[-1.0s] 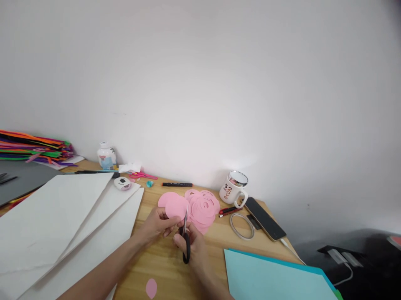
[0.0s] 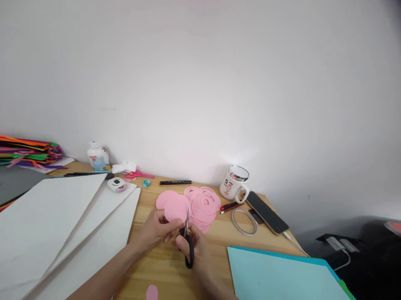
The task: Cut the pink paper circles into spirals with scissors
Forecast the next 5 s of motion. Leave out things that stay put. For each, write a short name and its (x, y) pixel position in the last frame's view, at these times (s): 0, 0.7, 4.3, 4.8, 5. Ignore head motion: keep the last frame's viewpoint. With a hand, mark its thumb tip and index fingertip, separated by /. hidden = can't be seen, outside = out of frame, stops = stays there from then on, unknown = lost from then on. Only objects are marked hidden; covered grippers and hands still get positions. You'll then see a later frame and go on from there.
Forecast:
black-handled scissors: (187, 238) (189, 238) (196, 233) stops
pink paper circle: (177, 209) (177, 208) (188, 206) (191, 202) (188, 203)
left hand: (183, 220)/(178, 232) (180, 217)/(171, 228) unknown
right hand: (177, 238)/(178, 236) (177, 237)/(180, 236) (185, 232)/(188, 229) (187, 227)/(190, 224) (184, 229)/(188, 226)

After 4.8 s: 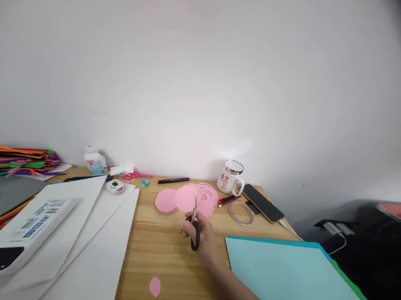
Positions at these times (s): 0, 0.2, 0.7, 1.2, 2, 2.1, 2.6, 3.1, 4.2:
pink paper circle: (187, 198) (184, 199) (189, 198) (180, 202) stops
right hand: (184, 221)/(187, 218) (182, 223)/(185, 221) (185, 224)/(189, 220) (180, 226)/(187, 217) (179, 227)/(184, 223) (179, 226)/(185, 223) (179, 227)/(184, 223) (177, 228)/(185, 223) (177, 231)/(184, 221)

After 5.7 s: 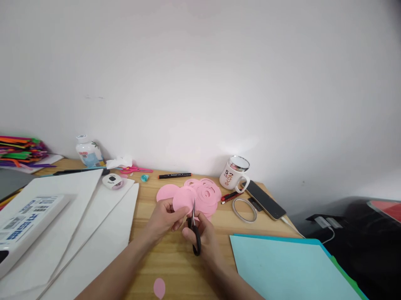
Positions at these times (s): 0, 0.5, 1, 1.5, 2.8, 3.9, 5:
right hand: (182, 230)/(188, 222) (181, 228)/(185, 224) (180, 233)/(188, 223) (183, 231)/(188, 225) (183, 233)/(187, 230) (183, 232)/(186, 227) (184, 235)/(189, 226)

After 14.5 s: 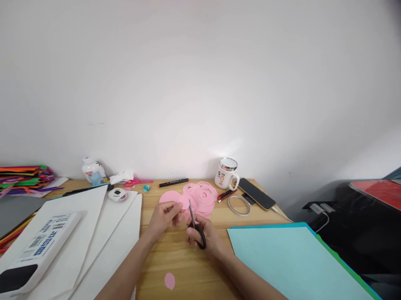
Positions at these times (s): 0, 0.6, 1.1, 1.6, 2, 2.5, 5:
black-handled scissors: (195, 226) (195, 227) (194, 226) (195, 225) (194, 227) (194, 226) (214, 173)
pink paper circle: (184, 203) (184, 207) (184, 204) (184, 202) (185, 206) (184, 204) (201, 179)
left hand: (184, 204)/(179, 220) (189, 211)/(188, 223) (187, 209)/(182, 224) (182, 204)/(179, 217) (188, 210)/(186, 224) (185, 206)/(179, 221) unknown
right hand: (186, 230)/(190, 228) (188, 233)/(186, 225) (186, 231)/(187, 227) (186, 230)/(190, 227) (187, 234)/(186, 226) (187, 231)/(189, 228) (206, 176)/(209, 170)

